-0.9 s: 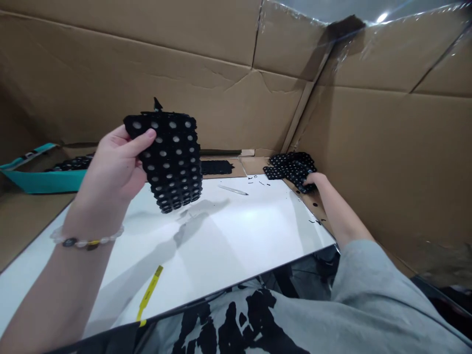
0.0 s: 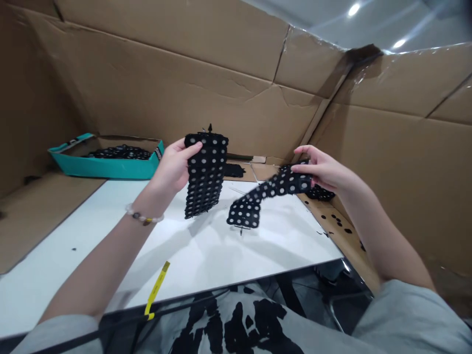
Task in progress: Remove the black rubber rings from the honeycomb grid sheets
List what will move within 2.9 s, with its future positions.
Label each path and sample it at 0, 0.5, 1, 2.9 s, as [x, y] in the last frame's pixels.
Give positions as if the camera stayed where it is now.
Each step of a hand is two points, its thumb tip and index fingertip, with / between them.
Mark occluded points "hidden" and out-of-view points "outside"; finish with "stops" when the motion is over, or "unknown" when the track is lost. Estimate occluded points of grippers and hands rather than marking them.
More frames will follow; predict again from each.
stack of black honeycomb grid sheets: [205, 173] [219, 186] [220, 179] [197, 170]
black honeycomb grid sheet: [264, 193] [234, 213] [222, 181] hidden
left hand: [205, 143]/[201, 142] [225, 157]/[222, 158] [216, 147]/[214, 155] [193, 133]/[192, 134]
right hand: [289, 167]/[292, 158] [236, 168]/[235, 166] [224, 148]/[230, 154] [280, 182]/[283, 182]

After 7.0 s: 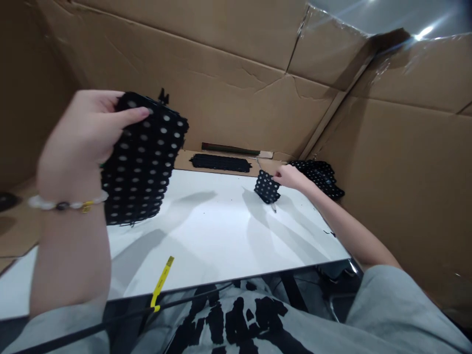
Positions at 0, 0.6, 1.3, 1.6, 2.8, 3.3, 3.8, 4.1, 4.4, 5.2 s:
stack of black honeycomb grid sheets: [144, 159] [212, 166] [212, 169] [214, 177] [194, 164] [186, 157] [178, 150] [180, 154] [196, 162] [220, 184]
black honeycomb grid sheet: [267, 187] [202, 189] [216, 170] [228, 185] hidden hidden hidden hidden hidden hidden
black honeycomb grid sheet: hidden hidden hidden hidden hidden hidden [323, 174] [325, 154] [301, 203] [219, 183]
left hand: [149, 114]/[143, 115] [214, 130]/[209, 131] [210, 130]/[208, 130] [227, 145]/[225, 146] [203, 127]/[198, 119] unknown
right hand: [275, 179]/[277, 183] [215, 126]/[218, 136] [234, 143]/[235, 135] [231, 148]/[230, 142] unknown

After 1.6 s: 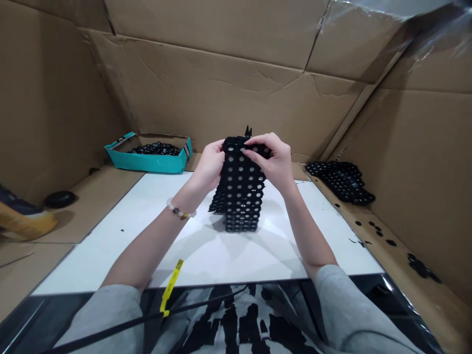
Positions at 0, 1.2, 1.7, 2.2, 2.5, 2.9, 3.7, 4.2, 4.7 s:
stack of black honeycomb grid sheets: [230, 179] [210, 166] [203, 160] [196, 153] [199, 157] [213, 164] [237, 185] [228, 173] [187, 185]
black honeycomb grid sheet: hidden hidden hidden [348, 175] [350, 153] [322, 207] [235, 185] [223, 174] [195, 190]
left hand: [243, 148]/[241, 148] [221, 131]/[216, 124] unknown

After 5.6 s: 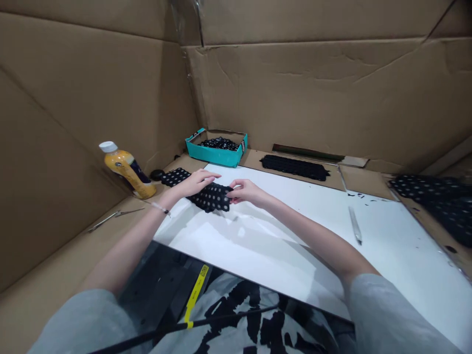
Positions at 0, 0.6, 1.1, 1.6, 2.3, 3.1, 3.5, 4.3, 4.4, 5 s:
black honeycomb grid sheet: [208, 197] [265, 223] [264, 218] stops
white pen-shaped tool: [355, 225] [355, 225] [362, 211] [367, 199] [352, 214] [356, 217] [343, 220] [357, 215] stops
left hand: [215, 179]/[221, 178] [290, 216]/[287, 215] [307, 213]/[305, 212] [310, 213]/[307, 212] [309, 214]/[308, 213] [310, 214]/[308, 213] [313, 215]/[311, 216] [313, 220]/[304, 217] stops
right hand: [225, 197]/[230, 190] [310, 228]/[297, 209] [349, 214]/[358, 218] [363, 203]/[362, 205] [320, 212]/[317, 209] [321, 211]/[323, 213] [316, 212]/[317, 215] [321, 214]/[325, 216] stops

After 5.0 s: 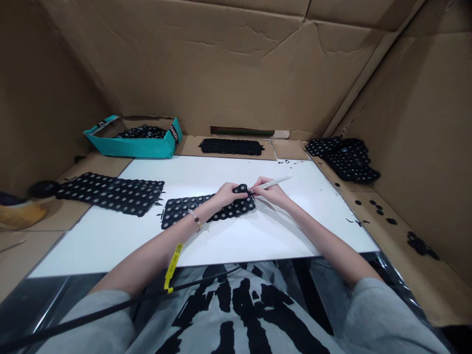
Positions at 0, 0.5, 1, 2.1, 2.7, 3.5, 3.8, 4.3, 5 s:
white pen-shaped tool: [273, 183] [271, 184] [272, 183] [267, 186] [272, 184] [264, 188] [274, 182] [267, 183] [262, 186]

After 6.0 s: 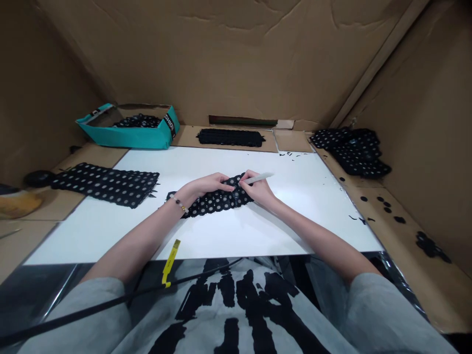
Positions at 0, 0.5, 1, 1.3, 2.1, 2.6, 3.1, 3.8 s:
black honeycomb grid sheet: [212, 200] [218, 198] [219, 200] [218, 200] [216, 201] [216, 200] [224, 201] [225, 202]
white pen-shaped tool: [256, 179] [267, 173] [263, 179] [259, 180] [258, 182] [256, 182] [263, 179] [262, 179]
left hand: [236, 190]/[230, 192] [237, 186]/[235, 186] [238, 187]/[237, 188] [238, 191]/[237, 188] [237, 191]/[239, 183] [236, 191]/[241, 182] [238, 189]/[236, 190] [238, 190]/[236, 191]

